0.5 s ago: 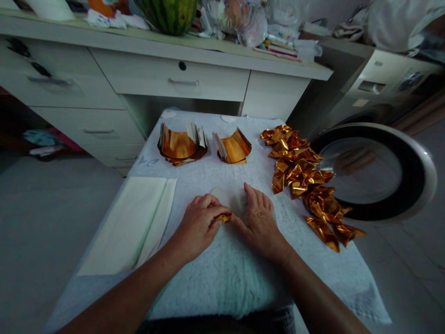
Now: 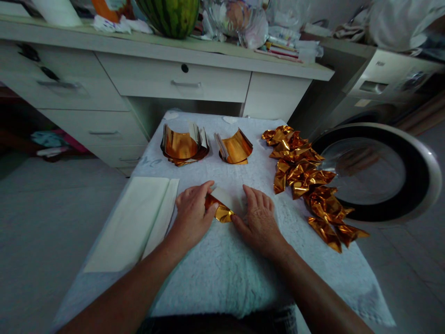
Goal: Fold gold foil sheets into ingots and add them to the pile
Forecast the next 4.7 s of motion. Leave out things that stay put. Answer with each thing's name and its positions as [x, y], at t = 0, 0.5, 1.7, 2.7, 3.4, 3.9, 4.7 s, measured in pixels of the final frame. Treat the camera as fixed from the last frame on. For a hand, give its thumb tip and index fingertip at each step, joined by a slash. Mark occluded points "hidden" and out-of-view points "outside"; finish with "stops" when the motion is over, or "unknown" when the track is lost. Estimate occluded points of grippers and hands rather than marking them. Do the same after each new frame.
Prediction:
left hand: [212, 203]/[214, 185] [212, 198]/[210, 181] [215, 219]/[230, 215] [230, 230]/[233, 228] [223, 226]/[224, 231] [219, 224]/[220, 227] [217, 222]/[215, 226]
right hand: [234, 214]/[242, 188] [246, 205]/[255, 182] [243, 202]/[242, 198] [239, 213]/[231, 216] [232, 225]/[230, 228] [231, 224]/[229, 225] [230, 219]/[231, 222]

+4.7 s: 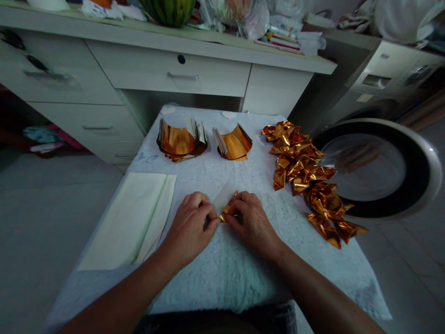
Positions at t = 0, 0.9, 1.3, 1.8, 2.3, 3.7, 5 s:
left hand: [215, 218]/[214, 223] [210, 219]/[215, 218] [209, 221]/[226, 213] [214, 217]/[226, 212] [215, 218]/[226, 212] [211, 219]/[226, 212] [219, 213]/[219, 191]
right hand: [229, 215]/[230, 219] [229, 214]/[230, 215] [230, 214]/[229, 212] [237, 224]/[229, 209] [238, 217]/[227, 201] [231, 215]/[225, 191] [236, 198]/[234, 191]

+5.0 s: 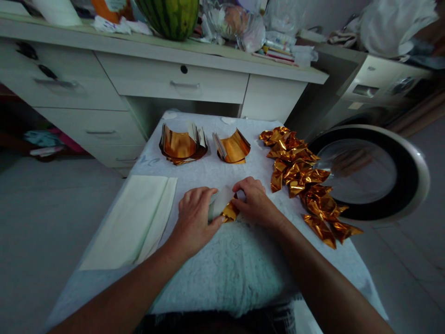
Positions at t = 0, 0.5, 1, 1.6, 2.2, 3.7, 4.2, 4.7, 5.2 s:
partly folded gold foil sheet with white backing: [225, 206] [225, 206] [226, 206] [226, 206] [223, 193] [227, 192] [214, 184] [217, 181] [218, 182]
left hand: [218, 215]/[219, 193] [218, 215]/[219, 191] [218, 216]/[220, 192] [219, 216]/[219, 191] [215, 198]/[205, 177] [218, 190]/[211, 175] [209, 179]/[202, 170] [215, 184]/[203, 168] [216, 184]/[204, 169]
right hand: [235, 200]/[233, 193] [235, 203]/[232, 191] [241, 199]/[236, 193] [238, 201]/[232, 189] [236, 194]/[240, 193] [241, 193]/[241, 194] [227, 192]/[226, 190] stops

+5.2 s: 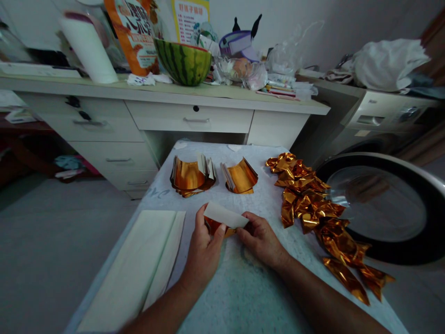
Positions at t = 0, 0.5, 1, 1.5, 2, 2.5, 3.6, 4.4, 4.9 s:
partly folded gold foil sheet with white backing: [225, 219] [225, 217] [224, 216] [225, 218] [225, 219] [230, 222] [231, 239] stops
left hand: [223, 222]/[210, 204] [209, 215]/[208, 203] [203, 212]/[205, 204] [214, 218]/[216, 216] [221, 225]/[217, 206] [223, 223]/[227, 212] [227, 241]/[239, 232] [222, 250]/[227, 255] [224, 255]/[228, 255]
right hand: [236, 231]/[236, 230] [236, 228]/[240, 223] [237, 226]/[242, 206] [235, 232]/[239, 209] [240, 242]/[239, 207] [250, 240]/[241, 236] [236, 257]/[233, 259] [235, 249]/[236, 251] [235, 247]/[236, 250]

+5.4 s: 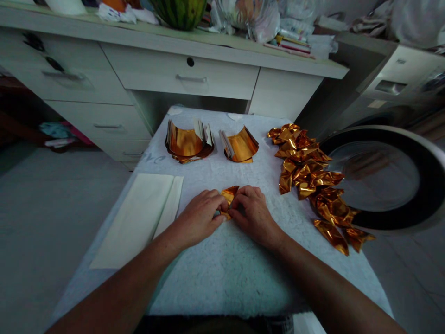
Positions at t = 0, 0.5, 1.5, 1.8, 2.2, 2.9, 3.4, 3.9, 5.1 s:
left hand: [223, 216]/[225, 216] [224, 215]/[229, 214] [221, 217]/[229, 215] [223, 217]/[229, 215] [223, 211]/[226, 213] [225, 212]/[226, 205] [217, 191]/[221, 189] [217, 197]/[224, 199] [228, 223]/[234, 214]
right hand: [232, 210]/[233, 211] [234, 211]/[233, 212] [242, 212]/[239, 192] [252, 208]/[244, 189] [239, 197]/[229, 192] [242, 198]/[241, 200] [241, 201]/[244, 200] [240, 208]/[238, 209] [242, 222]/[239, 224]

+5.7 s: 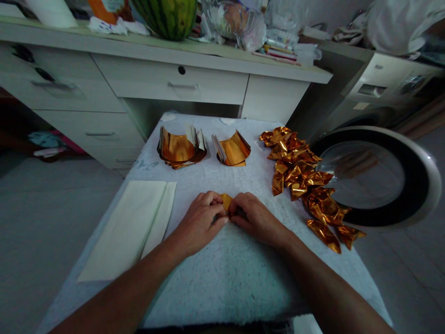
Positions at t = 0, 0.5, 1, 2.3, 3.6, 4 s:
left hand: [225, 218]/[224, 222] [221, 218]/[222, 222] [222, 218]/[223, 222] [219, 218]/[226, 217] [218, 219]/[231, 214] [217, 219]/[229, 215]
right hand: [233, 216]/[234, 216] [244, 212]/[232, 212] [237, 212]/[232, 216] [236, 212]/[231, 216] [229, 218]/[232, 213] [240, 219]/[232, 213]

